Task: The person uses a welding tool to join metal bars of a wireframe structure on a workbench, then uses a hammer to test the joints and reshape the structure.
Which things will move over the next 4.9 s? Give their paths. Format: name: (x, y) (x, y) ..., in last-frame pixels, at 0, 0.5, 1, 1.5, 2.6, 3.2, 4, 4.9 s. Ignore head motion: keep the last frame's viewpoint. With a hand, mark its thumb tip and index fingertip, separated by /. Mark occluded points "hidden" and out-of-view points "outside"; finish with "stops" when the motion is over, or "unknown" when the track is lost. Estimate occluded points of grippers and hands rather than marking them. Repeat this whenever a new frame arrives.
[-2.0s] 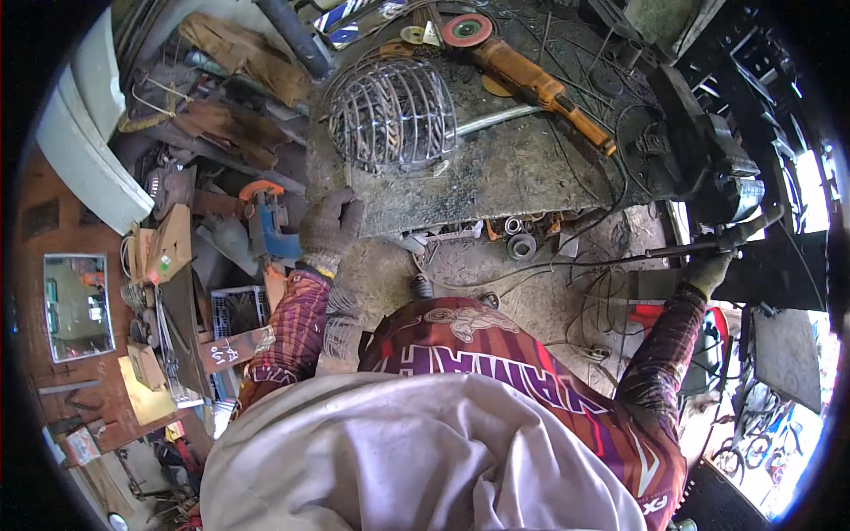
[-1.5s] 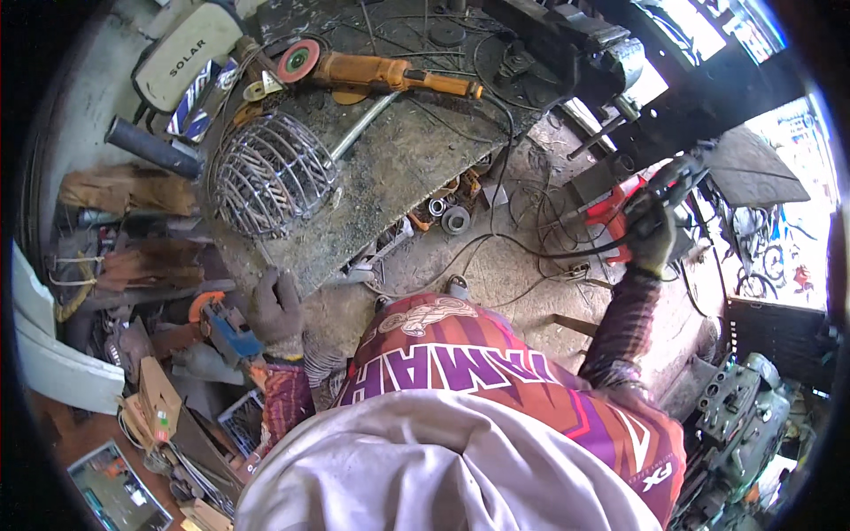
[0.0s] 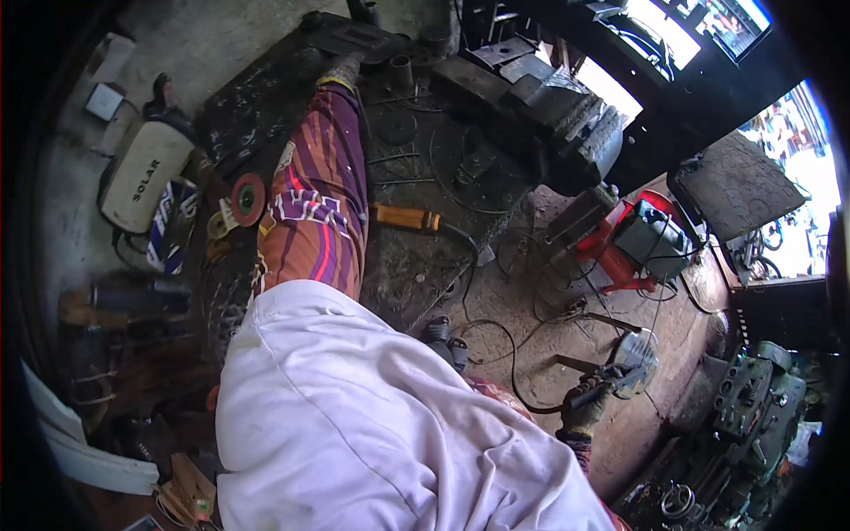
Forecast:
welding electrode holder with rod: (606, 385) (600, 397) (608, 372) (667, 244) (631, 186) (641, 179) (659, 170) (663, 176)
handheld welding face shield: (361, 40) (348, 47) (386, 79) (402, 245) (276, 198) (393, 126) (464, 107) (461, 105)
left hand: (361, 49)/(355, 54) (334, 47)/(328, 55) (302, 90)/(291, 71) (335, 206)/(334, 181) (223, 252)/(205, 220) (283, 181)/(256, 143) (360, 140)/(332, 101) (355, 133)/(331, 100)
right hand: (612, 385)/(600, 375) (605, 400)/(594, 392) (621, 366)/(607, 356) (629, 267)/(638, 252) (612, 238)/(627, 211) (630, 244)/(648, 207) (637, 239)/(654, 200) (638, 239)/(653, 209)

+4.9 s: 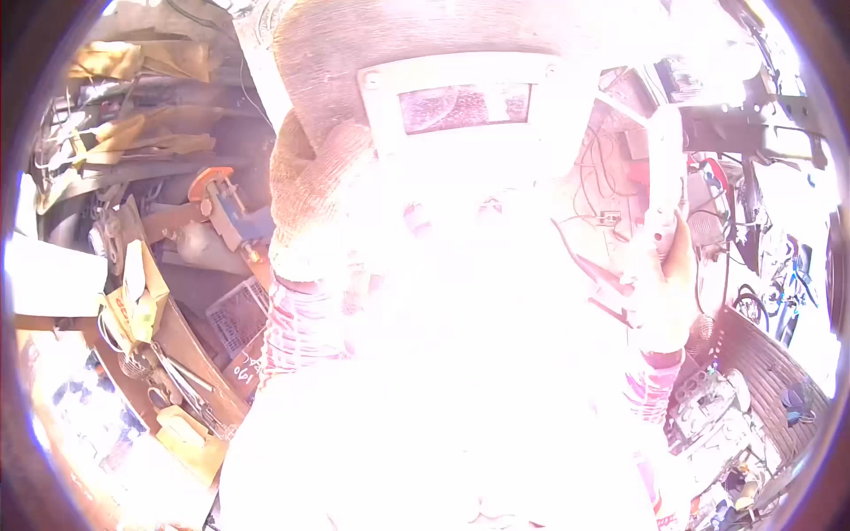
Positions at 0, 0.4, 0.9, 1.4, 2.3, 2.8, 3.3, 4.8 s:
welding electrode holder with rod: (664, 175) (678, 235) (662, 224) (660, 221) (573, 312) (556, 309) (557, 304) (577, 295)
handheld welding face shield: (462, 104) (188, 130) (208, 122) (275, 101) (265, 38) (201, 21) (355, 60) (388, 63)
left hand: (355, 131)/(330, 98) (155, 220)/(159, 180) (170, 212)/(162, 186) (196, 188)/(187, 159) (172, 111)/(187, 77) (143, 100)/(166, 63) (203, 94)/(209, 47) (221, 84)/(216, 54)
right hand: (640, 239)/(654, 209) (634, 279)/(647, 238) (619, 273)/(634, 232) (609, 272)/(628, 241) (515, 316)/(546, 311) (504, 314)/(532, 309) (503, 311)/(532, 306) (501, 309)/(536, 294)

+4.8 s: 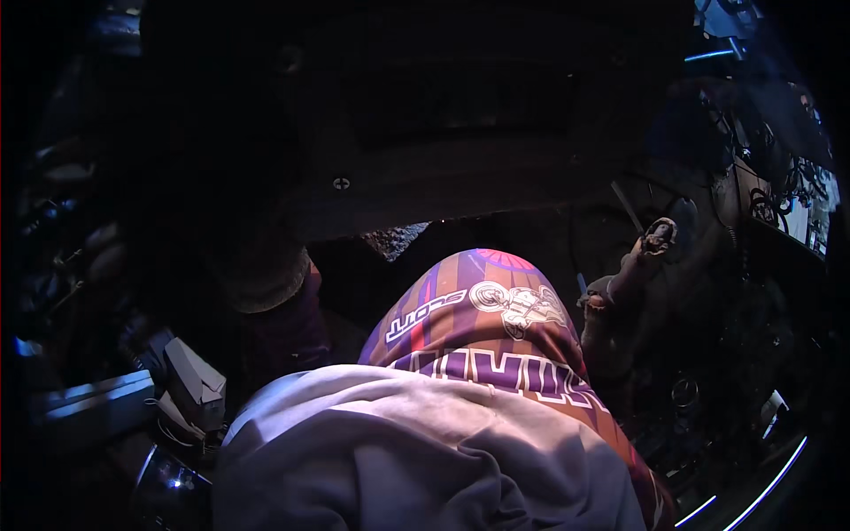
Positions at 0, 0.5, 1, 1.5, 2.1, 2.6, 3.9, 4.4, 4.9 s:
welding electrode holder with rod: (640, 263) (637, 259) (636, 258) (635, 258) (629, 251) (644, 249) (632, 250) (635, 246) (666, 246)
handheld welding face shield: (454, 101) (452, 102) (296, 60) (167, 60) (233, 60) (447, 87) (369, 86) (465, 105) (292, 69)
left hand: (254, 155)/(229, 120) (250, 165)/(224, 127) (182, 188)/(167, 146) (134, 198)/(126, 158) (136, 186)/(128, 145) (224, 153)/(194, 95) (193, 173)/(186, 105) (278, 156)/(224, 98) (140, 182)/(130, 137)
right hand: (584, 297)/(607, 274) (587, 294)/(607, 273) (642, 284)/(668, 253) (590, 292)/(616, 264) (587, 286)/(609, 259) (598, 286)/(617, 259) (588, 283)/(610, 255) (589, 283)/(612, 253) (617, 283)/(637, 244)

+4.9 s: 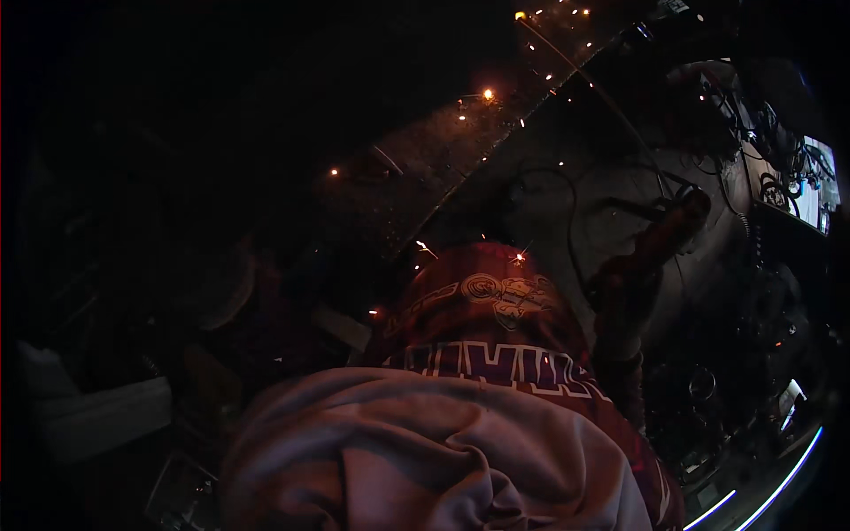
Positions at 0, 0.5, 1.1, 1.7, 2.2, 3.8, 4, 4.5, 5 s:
welding electrode holder with rod: (664, 236) (650, 213) (647, 159) (646, 184) (651, 196) (623, 201) (614, 227) (604, 218) (602, 217)
handheld welding face shield: (272, 97) (134, 122) (158, 181) (156, 174) (164, 177) (164, 199) (172, 177) (180, 182) (163, 188)
left hand: (147, 208)/(135, 166) (108, 273)/(96, 234) (171, 325)/(136, 304) (156, 314)/(136, 281) (166, 309)/(143, 284) (150, 343)/(138, 283) (143, 322)/(137, 261) stops
right hand: (614, 278)/(635, 237) (617, 260)/(627, 227) (638, 212)/(636, 175) (628, 237)/(631, 200) (623, 245)/(629, 215) (598, 251)/(604, 206) (583, 271)/(592, 236) (575, 266)/(583, 233) (574, 265)/(581, 231)

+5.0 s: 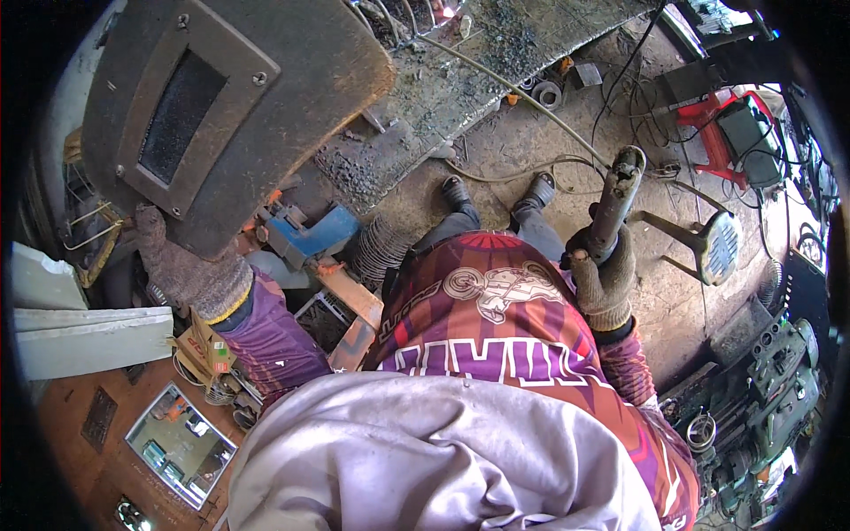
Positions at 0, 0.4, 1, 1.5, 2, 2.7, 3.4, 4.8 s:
welding electrode holder with rod: (614, 204) (613, 202) (622, 193) (628, 182) (621, 207) (632, 181) (630, 176) (635, 210)
handheld welding face shield: (183, 115) (312, 87) (389, 87) (367, 88) (362, 89) (333, 84) outside (253, 11)
left hand: (143, 224)/(151, 172) (184, 202)/(174, 140) (222, 179)/(212, 146) (215, 199)/(198, 148) (206, 196)/(191, 149) (190, 211)/(166, 138) outside (146, 111)/(156, 68)
right hand: (574, 251)/(590, 218) (573, 250)/(589, 216) (586, 246)/(593, 206) (594, 237)/(599, 203) (577, 244)/(602, 213) (596, 232)/(607, 195) (599, 230)/(608, 194) (597, 255)/(618, 223)

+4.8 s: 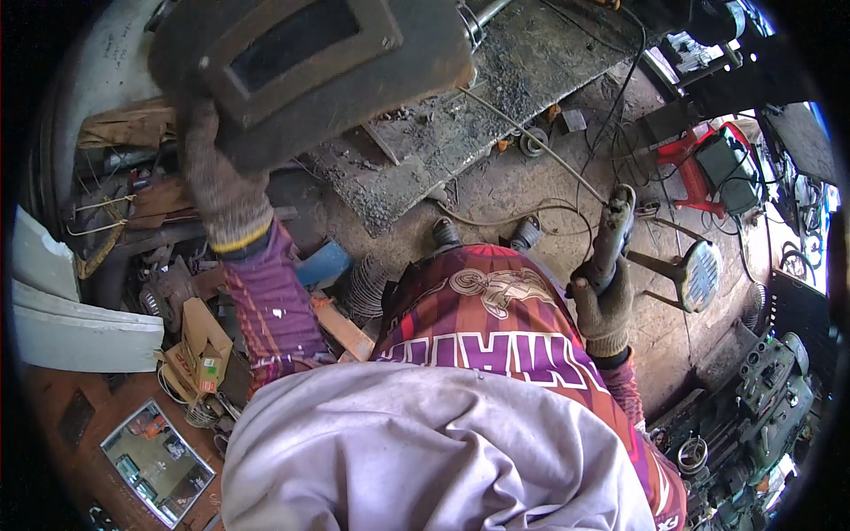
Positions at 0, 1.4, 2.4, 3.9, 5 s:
welding electrode holder with rod: (610, 238) (601, 215) (610, 227) (601, 217) (600, 218)
handheld welding face shield: (297, 42) (423, 133) (327, 97) (423, 117) (380, 116)
left hand: (192, 111)/(203, 74) (273, 171)/(258, 143) (196, 173)/(198, 132) (248, 169)/(241, 137) (218, 179)/(213, 127)
right hand: (577, 278)/(595, 250) (572, 255)/(588, 223) (572, 264)/(588, 240) (570, 255)/(584, 231) (569, 257)/(582, 236)

